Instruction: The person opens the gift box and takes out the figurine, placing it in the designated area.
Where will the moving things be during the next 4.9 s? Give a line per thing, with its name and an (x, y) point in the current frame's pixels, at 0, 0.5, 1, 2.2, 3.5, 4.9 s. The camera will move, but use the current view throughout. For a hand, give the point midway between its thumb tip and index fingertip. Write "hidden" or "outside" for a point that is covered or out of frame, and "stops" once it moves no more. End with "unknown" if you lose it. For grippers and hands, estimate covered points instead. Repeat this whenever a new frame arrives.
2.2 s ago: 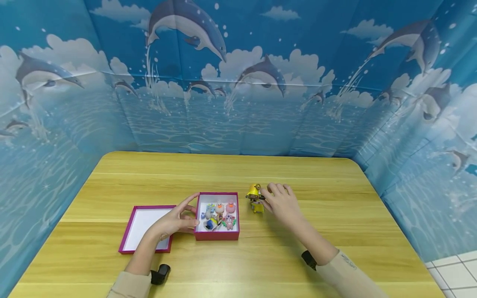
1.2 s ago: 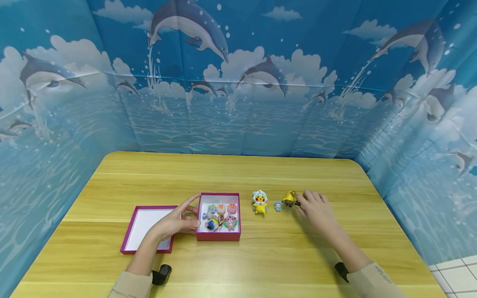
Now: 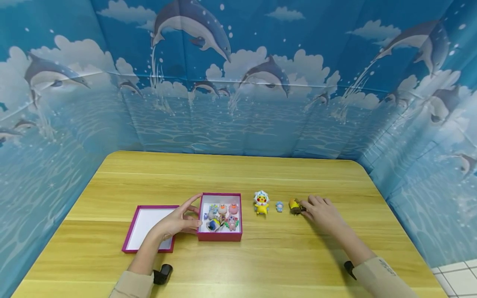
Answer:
right hand: (308, 210) (308, 210) (309, 210) (271, 196) (226, 204) (228, 205)

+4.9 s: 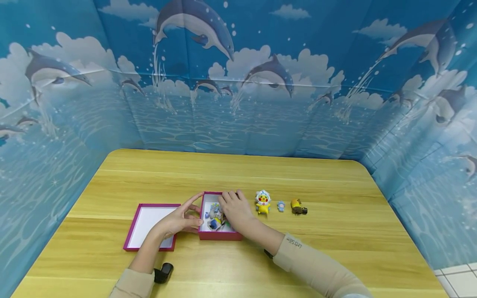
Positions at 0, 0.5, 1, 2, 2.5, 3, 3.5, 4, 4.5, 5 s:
small cream duck figurine: hidden hidden (227, 193) (276, 190) (300, 196) (314, 205) (316, 207) stops
right hand: (230, 204) (231, 201) (241, 191) (286, 189) (309, 195) (323, 204) (327, 206) (327, 206) (323, 204) (295, 191)

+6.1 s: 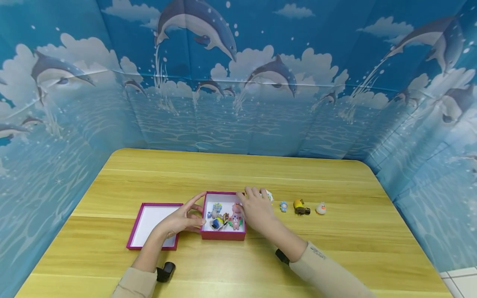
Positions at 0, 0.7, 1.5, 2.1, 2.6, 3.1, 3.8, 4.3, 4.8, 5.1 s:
small pink duck figurine: (237, 208) (236, 208) (235, 208) (234, 205) (247, 197) (261, 212) (266, 227) stops
right hand: (245, 201) (242, 201) (244, 201) (244, 198) (257, 193) (270, 207) (276, 222) (276, 225) (274, 227) (270, 223)

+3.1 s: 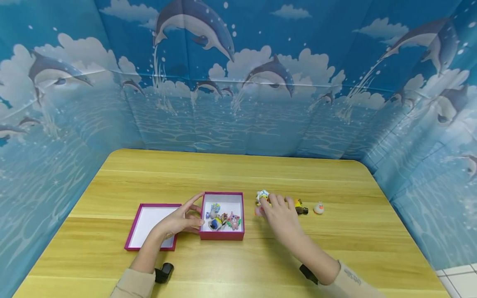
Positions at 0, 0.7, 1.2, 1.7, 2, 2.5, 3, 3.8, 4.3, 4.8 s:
small pink duck figurine: (259, 211) (264, 226) stops
right hand: (268, 207) (274, 222) (274, 225) (272, 226) (268, 222) (247, 211) (227, 214) (220, 219) (221, 220) (221, 215)

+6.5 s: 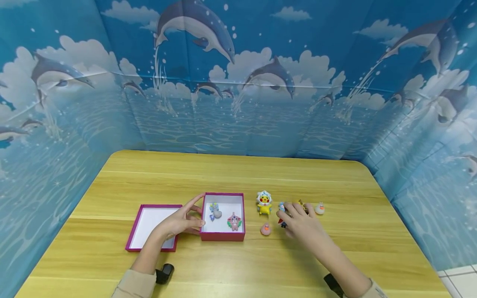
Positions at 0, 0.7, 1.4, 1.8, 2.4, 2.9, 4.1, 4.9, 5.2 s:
crowned minion figurine with cape: (285, 219) (287, 231) stops
right hand: (289, 222) (293, 233) (292, 233) (291, 233) (274, 214) (240, 211) (219, 211) stops

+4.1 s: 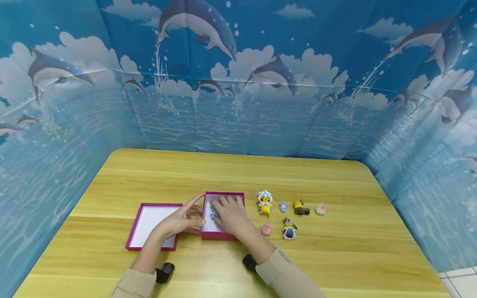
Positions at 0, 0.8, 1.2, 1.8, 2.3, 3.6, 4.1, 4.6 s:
blue-gray and green figurine: (214, 212) (214, 213) (215, 213) (222, 208) (241, 207) (302, 221) (306, 229) (306, 232)
right hand: (219, 210) (220, 211) (221, 210) (226, 205) (247, 204) (307, 220) (313, 226) (312, 230)

